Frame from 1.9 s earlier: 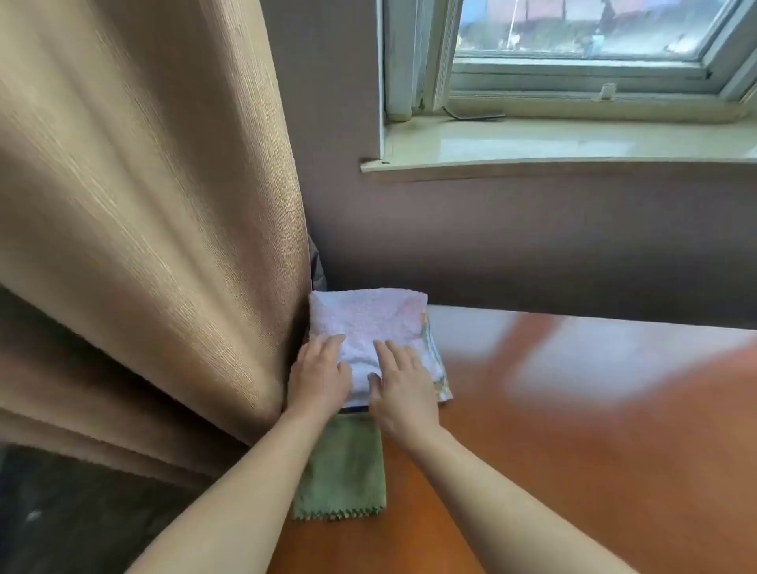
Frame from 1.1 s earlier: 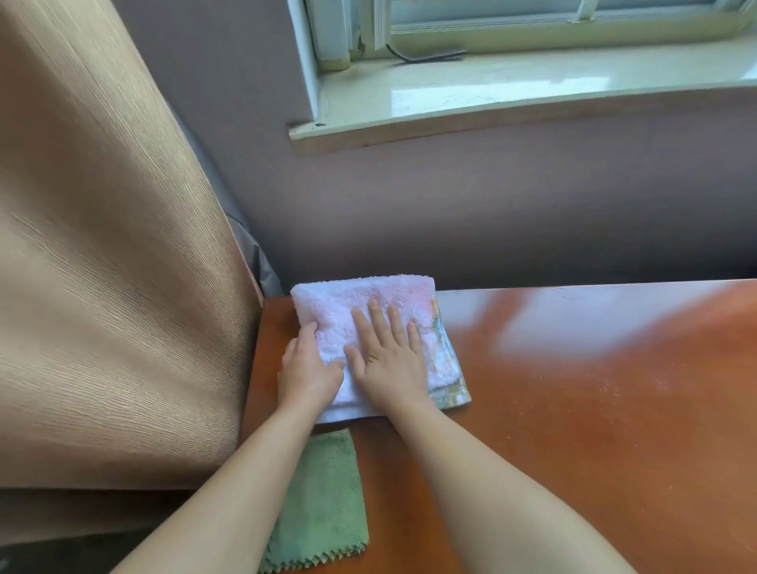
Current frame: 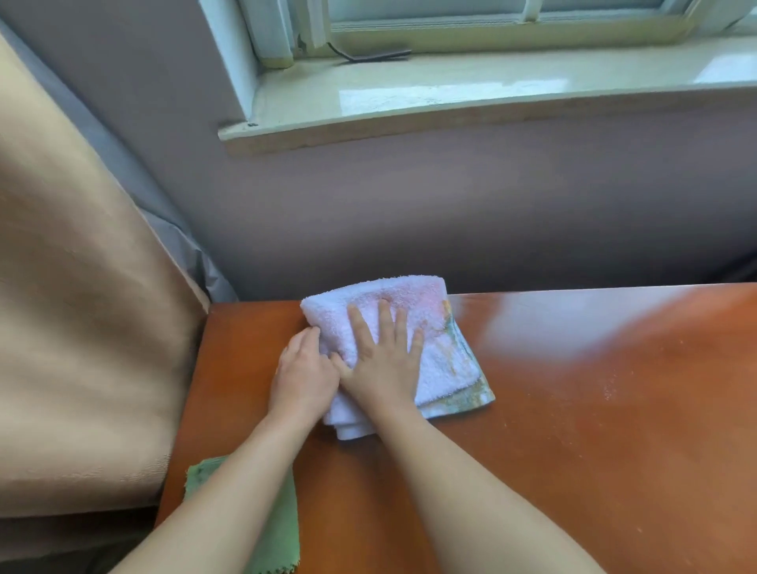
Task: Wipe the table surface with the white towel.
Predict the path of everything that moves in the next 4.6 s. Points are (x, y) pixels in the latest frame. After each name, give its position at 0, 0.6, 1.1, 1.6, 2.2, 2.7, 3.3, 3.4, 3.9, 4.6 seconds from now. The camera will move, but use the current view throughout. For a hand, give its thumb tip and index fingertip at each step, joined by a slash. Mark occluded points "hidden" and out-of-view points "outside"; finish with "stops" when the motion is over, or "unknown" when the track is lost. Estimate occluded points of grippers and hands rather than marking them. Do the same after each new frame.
folded white towel: (396, 353) (516, 334) (572, 327) (570, 330) (739, 331) (686, 332) outside outside outside outside
left hand: (321, 352)/(316, 324) (399, 355)/(393, 320) (485, 338)/(484, 315) (484, 328)/(475, 314) (622, 332)/(614, 314) (610, 344)/(603, 316) (717, 345)/(701, 312) (721, 338)/(698, 316) outside outside
right hand: (333, 349)/(354, 305) (443, 321)/(481, 283) (516, 312)/(535, 278) (513, 317)/(523, 285) (673, 311)/(689, 284) (639, 326)/(642, 289) (756, 321)/outside (724, 327)/(715, 295) outside outside

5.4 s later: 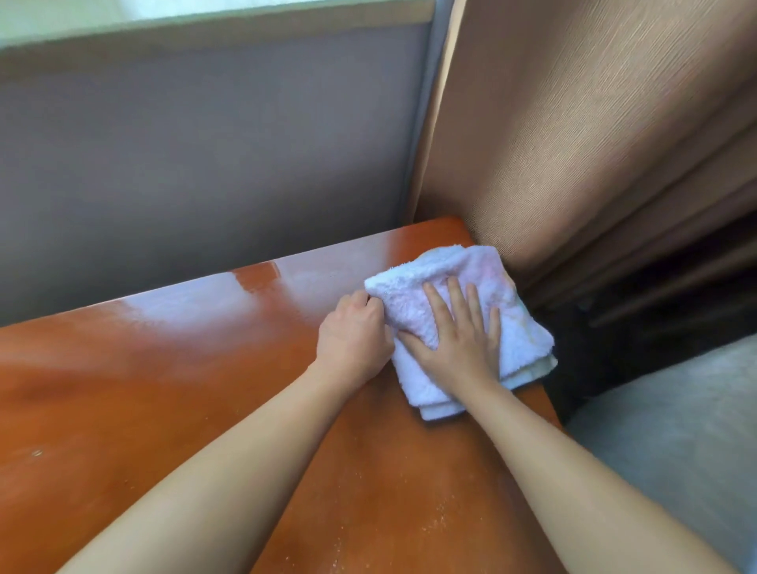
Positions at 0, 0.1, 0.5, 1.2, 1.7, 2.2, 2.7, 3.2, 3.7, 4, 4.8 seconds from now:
folded white towel: (459, 330) (455, 297) (450, 283) (474, 346) (492, 368) (560, 534) (537, 444) (578, 547) outside outside (485, 570)
left hand: (379, 317)/(374, 318) (382, 315)/(381, 305) (379, 341)/(377, 336) (394, 363)/(386, 330) (425, 374)/(420, 382) (500, 524)/(482, 487) (481, 433)/(475, 391) (524, 534)/(510, 482) outside outside (430, 567)/(410, 513)
right hand: (402, 330)/(431, 282) (402, 297)/(433, 253) (409, 282)/(433, 241) (423, 348)/(447, 299) (448, 376)/(458, 324) (500, 548)/(510, 465) (498, 465)/(506, 395) (537, 570)/(545, 491) outside outside outside/(423, 521)

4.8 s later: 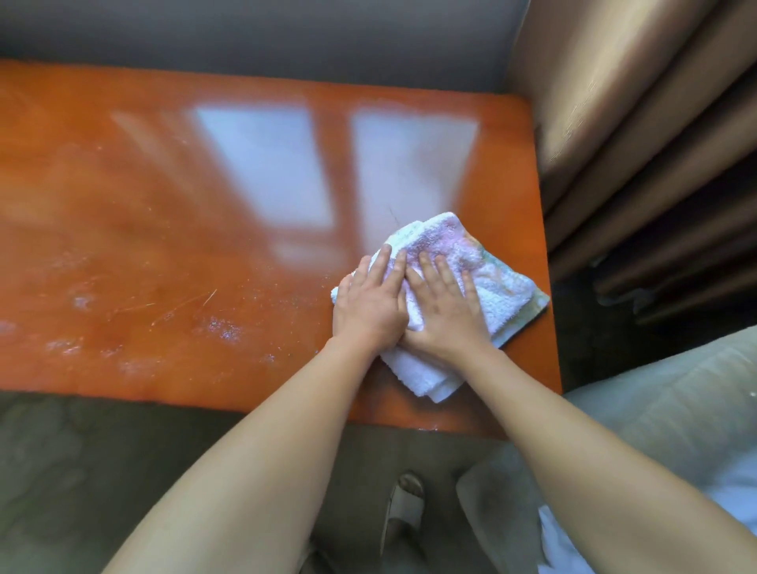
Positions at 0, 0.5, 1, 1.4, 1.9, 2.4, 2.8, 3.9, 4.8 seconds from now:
folded white towel: (440, 305) (449, 396) (437, 395) (285, 370) (349, 344) (341, 258) (249, 310) (280, 176) (213, 339)
left hand: (401, 285)/(401, 252) (417, 406)/(409, 363) (405, 386)/(408, 344) (241, 359)/(251, 329) (312, 326)/(312, 299) (308, 241)/(301, 209) (207, 299)/(206, 265) (246, 150)/(243, 135) (169, 327)/(176, 303)
right hand: (393, 323)/(408, 259) (409, 437)/(423, 365) (385, 424)/(421, 351) (228, 392)/(261, 331) (315, 365)/(324, 307) (305, 270)/(312, 216) (196, 329)/(211, 266) (265, 163)/(267, 140) (187, 327)/(196, 289)

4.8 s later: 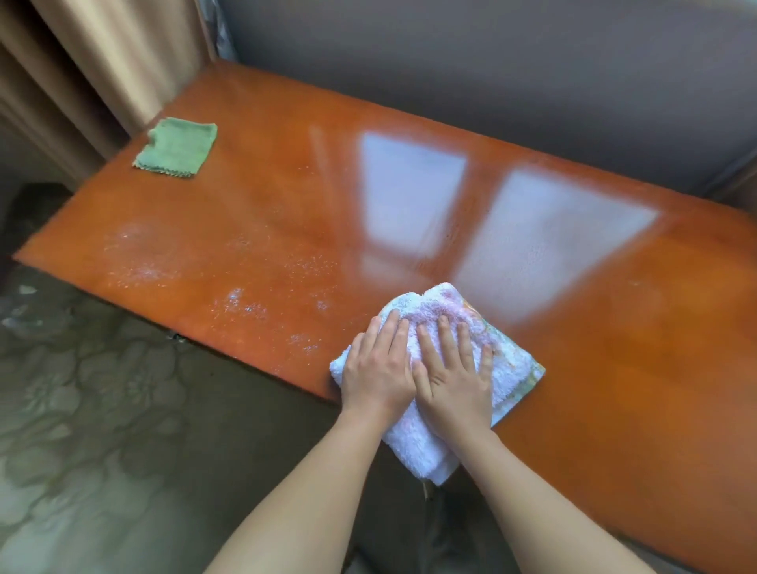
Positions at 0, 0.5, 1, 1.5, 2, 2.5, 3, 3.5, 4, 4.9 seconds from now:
folded white towel: (438, 379) (416, 347) (403, 206) (390, 221) (345, 370) (315, 309) (299, 187) (293, 247) (266, 330) (116, 245)
left hand: (409, 358)/(402, 332) (389, 322)/(385, 287) (379, 183)/(370, 168) (365, 201)/(355, 187) (308, 364)/(294, 335) (283, 301)/(263, 283) (269, 174)/(266, 163) (264, 235)/(263, 223) (230, 322)/(230, 303) (73, 245)/(69, 235)
right hand: (418, 361)/(423, 326) (397, 330)/(402, 298) (388, 194)/(387, 173) (376, 209)/(374, 186) (322, 364)/(320, 333) (297, 301)/(287, 279) (285, 178)/(275, 159) (276, 236)/(271, 213) (246, 323)/(241, 294) (84, 240)/(78, 226)

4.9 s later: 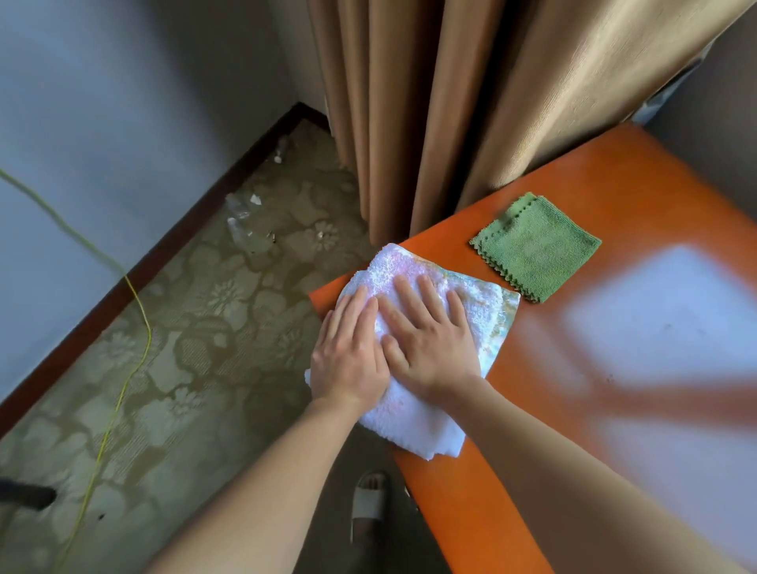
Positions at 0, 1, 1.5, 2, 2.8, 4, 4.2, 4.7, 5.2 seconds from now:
folded white towel: (413, 350) (549, 549) (651, 407) (728, 313) outside outside outside outside outside
left hand: (376, 332)/(370, 302) (532, 517)/(529, 465) (656, 381)/(639, 335) (754, 285)/(748, 257) outside/(694, 572) outside outside outside outside
right hand: (388, 330)/(384, 296) (541, 527)/(547, 477) (645, 386)/(649, 347) (744, 294)/outside outside outside outside outside outside

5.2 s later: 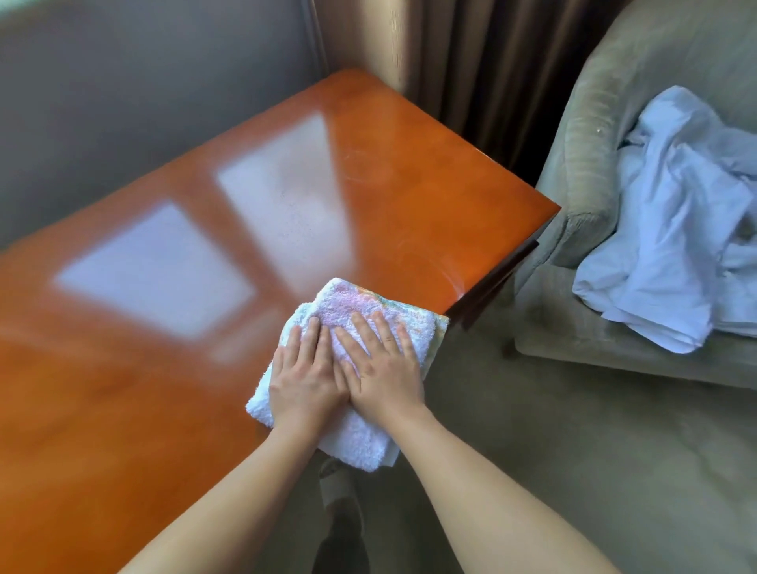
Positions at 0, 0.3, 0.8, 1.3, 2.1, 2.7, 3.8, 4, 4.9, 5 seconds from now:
folded white towel: (349, 372) (420, 300) (422, 277) (361, 256) (358, 134) (325, 296) (260, 145) (268, 154) (238, 375) (231, 368)
left hand: (335, 359)/(325, 336) (413, 279)/(403, 253) (411, 257)/(413, 241) (344, 234)/(348, 220) (339, 116)/(332, 112) (299, 287)/(293, 271) (239, 131)/(224, 132) (244, 141)/(233, 142) (216, 381)/(191, 367) (207, 372)/(183, 359)
right hand: (347, 358)/(342, 329) (420, 285)/(419, 263) (423, 254)/(436, 242) (354, 240)/(364, 223) (347, 125)/(345, 109) (310, 287)/(305, 264) (247, 130)/(237, 124) (255, 146)/(248, 134) (220, 372)/(206, 347) (214, 365)/(200, 341)

